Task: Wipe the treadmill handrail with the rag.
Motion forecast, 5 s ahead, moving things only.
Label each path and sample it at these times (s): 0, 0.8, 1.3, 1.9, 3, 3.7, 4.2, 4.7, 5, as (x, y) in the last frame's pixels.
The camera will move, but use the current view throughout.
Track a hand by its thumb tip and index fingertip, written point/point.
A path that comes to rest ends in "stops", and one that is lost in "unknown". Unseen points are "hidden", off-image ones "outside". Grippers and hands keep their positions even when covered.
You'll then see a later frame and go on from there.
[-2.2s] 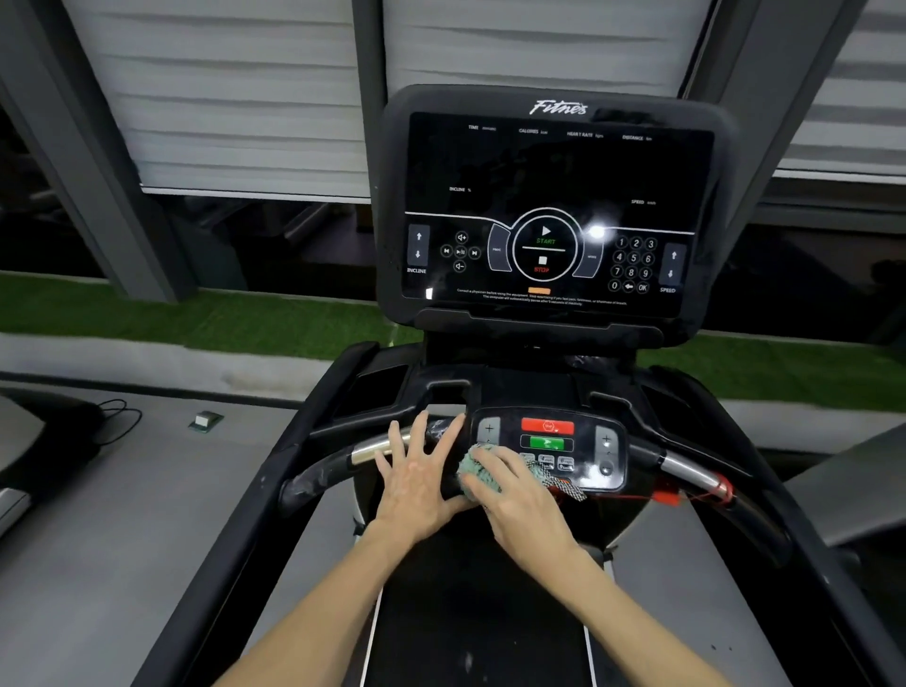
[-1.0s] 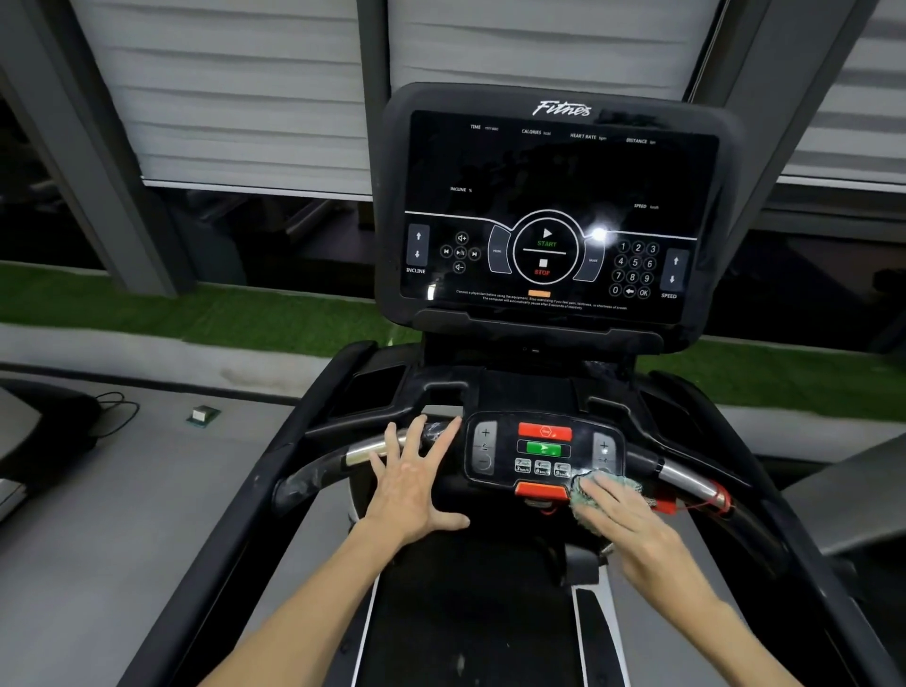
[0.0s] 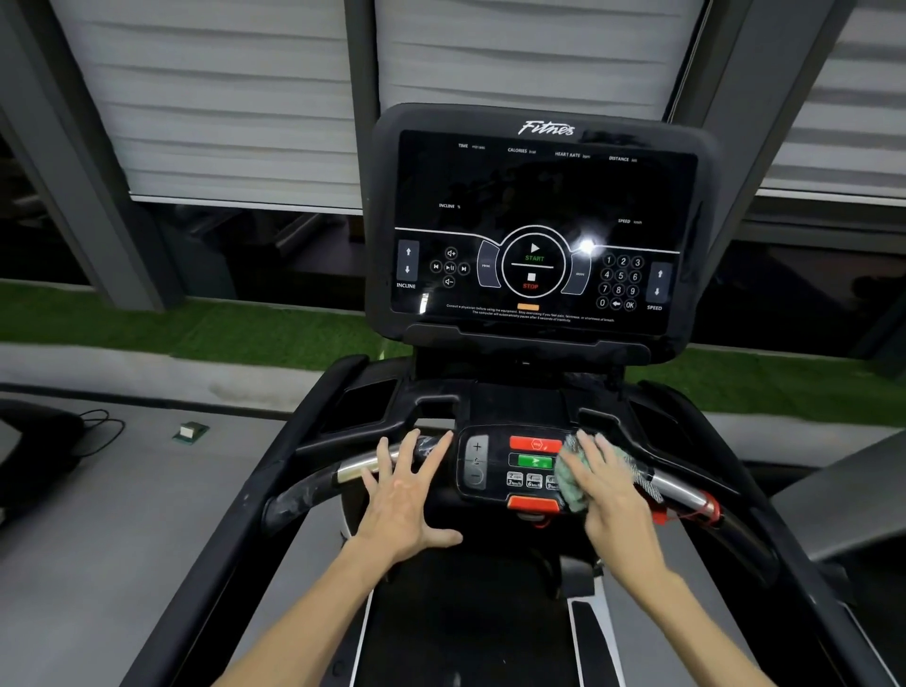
green rag: (580, 470) (570, 454) (482, 487) (479, 479) (556, 439) (508, 437) (496, 440) (511, 496) (602, 498)
left hand: (459, 532)/(444, 428) (460, 529)/(443, 428) (458, 530)/(443, 428) (457, 530)/(443, 430) (458, 526)/(441, 427) (456, 527)/(443, 428) (458, 526)/(443, 427) (457, 527)/(442, 428) (478, 502)/(443, 429)
right hand: (600, 506)/(564, 452) (583, 483)/(545, 432) (496, 539)/(447, 503) (485, 512)/(444, 462) (577, 452)/(557, 445) (532, 452)/(498, 430) (521, 461)/(486, 429) (525, 535)/(484, 510) (630, 514)/(587, 493)

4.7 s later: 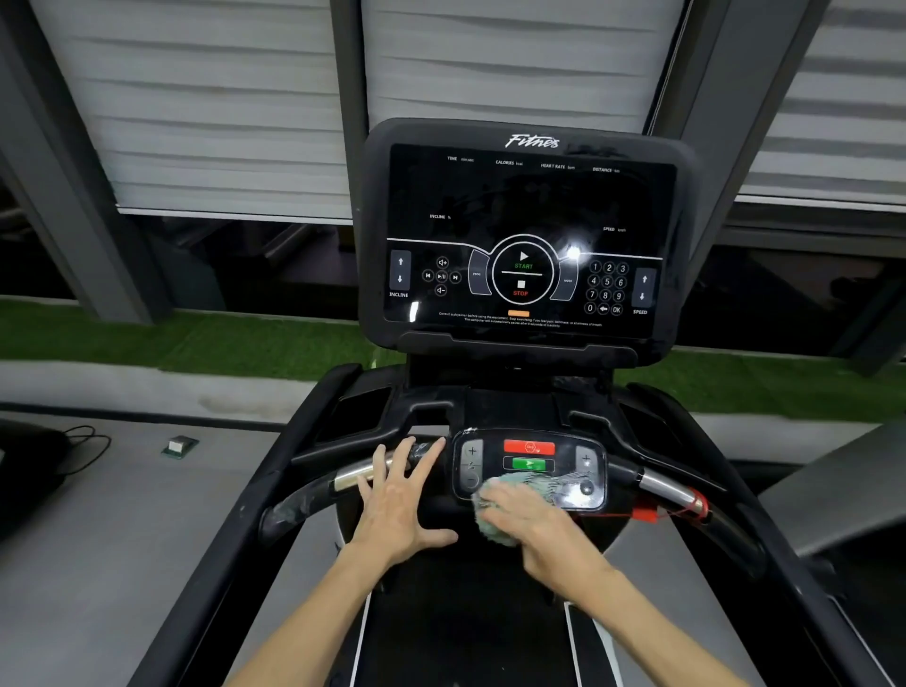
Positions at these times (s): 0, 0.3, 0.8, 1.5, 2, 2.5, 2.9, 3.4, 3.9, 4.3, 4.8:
green rag: (507, 499) (595, 497) (492, 439) (561, 432) (464, 425) (531, 425) (524, 421) (464, 426) (522, 425) (600, 424) (571, 365)
left hand: (454, 531)/(438, 434) (474, 505)/(438, 434) (428, 418)/(431, 414) (445, 337)/(439, 315) (461, 308)/(456, 277) (459, 309)/(461, 279) (458, 311)/(464, 282) (459, 311)/(465, 283) (459, 313)/(465, 284) (460, 312)/(463, 283) (567, 352)/(566, 339)
right hand: (521, 536)/(480, 513) (622, 513)/(580, 493) (501, 432)/(476, 429) (557, 428)/(529, 417) (473, 412)/(448, 417) (534, 421)/(503, 420) (527, 420)/(499, 418) (465, 418)/(440, 425) (522, 418)/(495, 417) (597, 423)/(572, 412) (584, 333)/(549, 343)

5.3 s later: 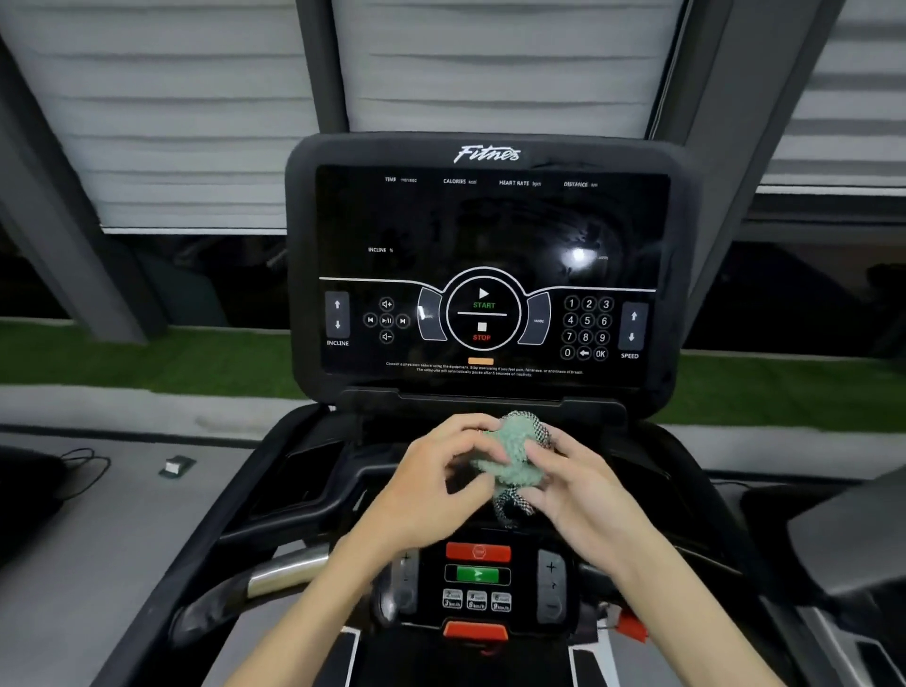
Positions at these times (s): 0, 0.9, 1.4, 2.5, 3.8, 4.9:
green rag: (517, 456) (401, 537) (425, 557) (463, 531) (415, 550) (580, 626)
left hand: (492, 474)/(509, 463) (386, 639)/(341, 523) (391, 647)/(350, 529) (389, 644)/(348, 527) (385, 647)/(348, 532) (384, 638)/(347, 528)
right hand: (522, 443)/(505, 423) (434, 560)/(407, 533) (410, 616)/(393, 556) (439, 580)/(432, 529) (394, 635)/(379, 561) outside/(546, 633)

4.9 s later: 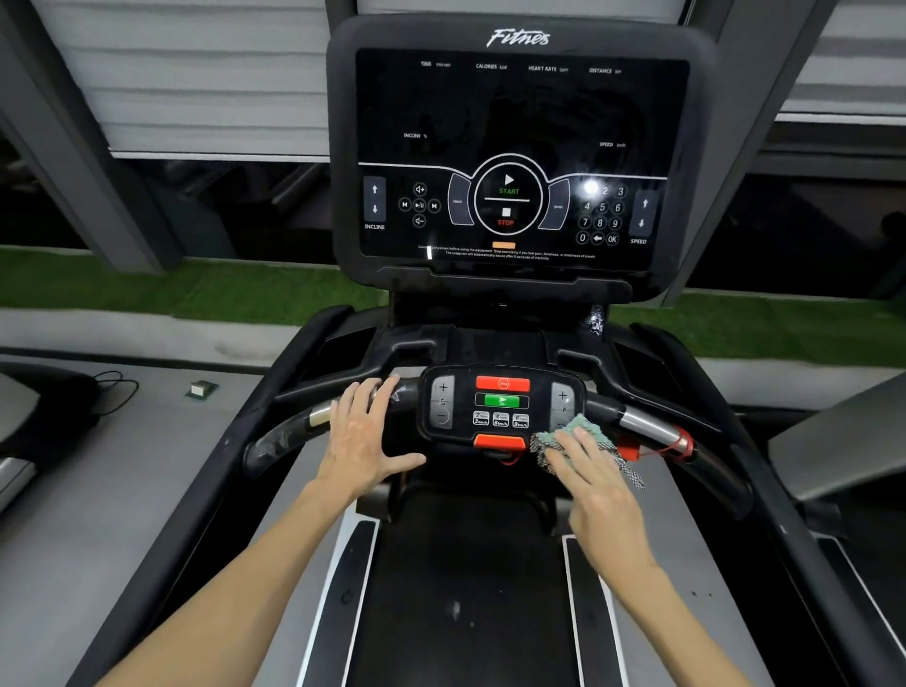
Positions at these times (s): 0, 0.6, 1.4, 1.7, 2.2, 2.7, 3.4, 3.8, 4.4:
green rag: (583, 443) (583, 416) (557, 362) (449, 364) (468, 370) (438, 370) (416, 381) (394, 386) (361, 396)
left hand: (424, 456)/(390, 376) (424, 459)/(390, 377) (425, 461)/(389, 376) (425, 461)/(389, 377) (414, 454)/(382, 366) (342, 486)/(333, 405) (300, 483)/(290, 413) (294, 483)/(278, 417) (275, 477)/(261, 428)
right hand: (594, 498)/(555, 447) (587, 472)/(566, 420) (544, 395)/(520, 357) (440, 416)/(412, 370) (458, 424)/(443, 367) (422, 434)/(405, 375) (414, 446)/(394, 390) (403, 427)/(383, 378) (356, 434)/(348, 391)

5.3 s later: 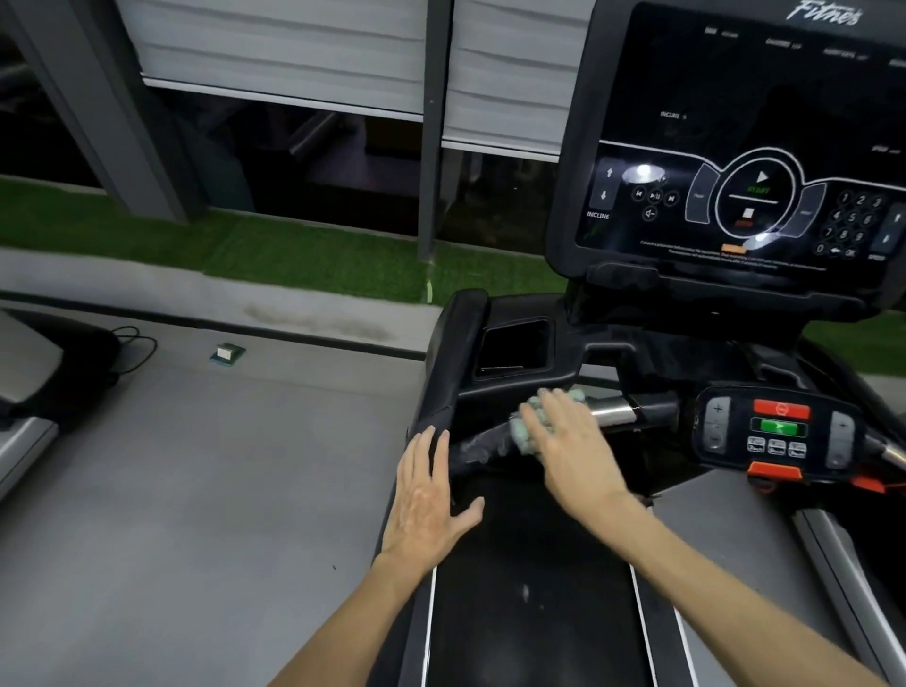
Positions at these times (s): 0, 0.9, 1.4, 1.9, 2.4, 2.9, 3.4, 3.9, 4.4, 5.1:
green rag: (538, 422) (508, 431) (486, 446) (513, 440) (520, 431) (473, 437) (570, 420) (517, 429) (559, 423) (473, 442)
left hand: (478, 497)/(441, 431) (481, 509)/(444, 434) (478, 508)/(438, 434) (482, 512)/(447, 434) (479, 515)/(445, 434) (477, 519)/(441, 436) (481, 515)/(446, 435) (475, 514)/(441, 436) stops
right hand: (556, 470)/(537, 414) (522, 470)/(497, 418) (506, 478)/(470, 441) (552, 479)/(510, 445) (552, 470)/(513, 428) (473, 494)/(444, 451) (594, 446)/(560, 422) (546, 460)/(508, 427) (579, 452)/(551, 416) (490, 483)/(458, 450)

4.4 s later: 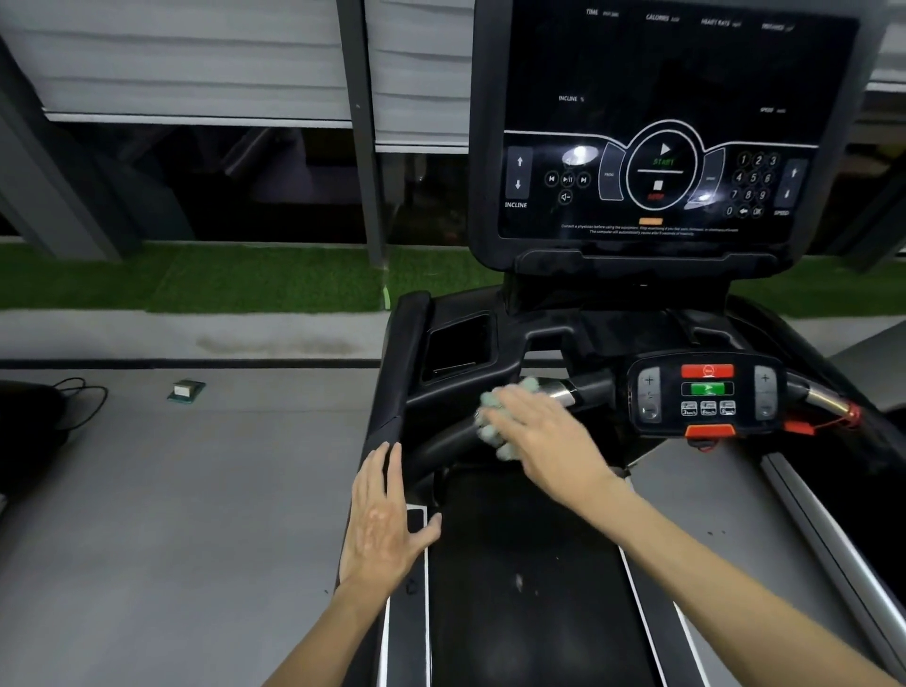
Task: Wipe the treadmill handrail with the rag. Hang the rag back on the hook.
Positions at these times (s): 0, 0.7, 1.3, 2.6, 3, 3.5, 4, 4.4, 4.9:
green rag: (504, 416) (424, 448) (526, 403) (550, 391) (446, 434) (503, 386) (547, 479) (519, 522) outside
left hand: (438, 520)/(394, 448) (433, 518)/(388, 449) (432, 507)/(384, 446) (434, 512)/(400, 449) (441, 513)/(411, 446) (501, 415)/(493, 364) (522, 520)/(532, 482) (503, 539)/(505, 532) outside
right hand: (526, 442)/(495, 411) (445, 487)/(409, 459) (536, 425)/(509, 401) (560, 428)/(536, 388) (447, 454)/(426, 433) (516, 361)/(479, 360) (554, 479)/(535, 469) (527, 517)/(508, 504) outside

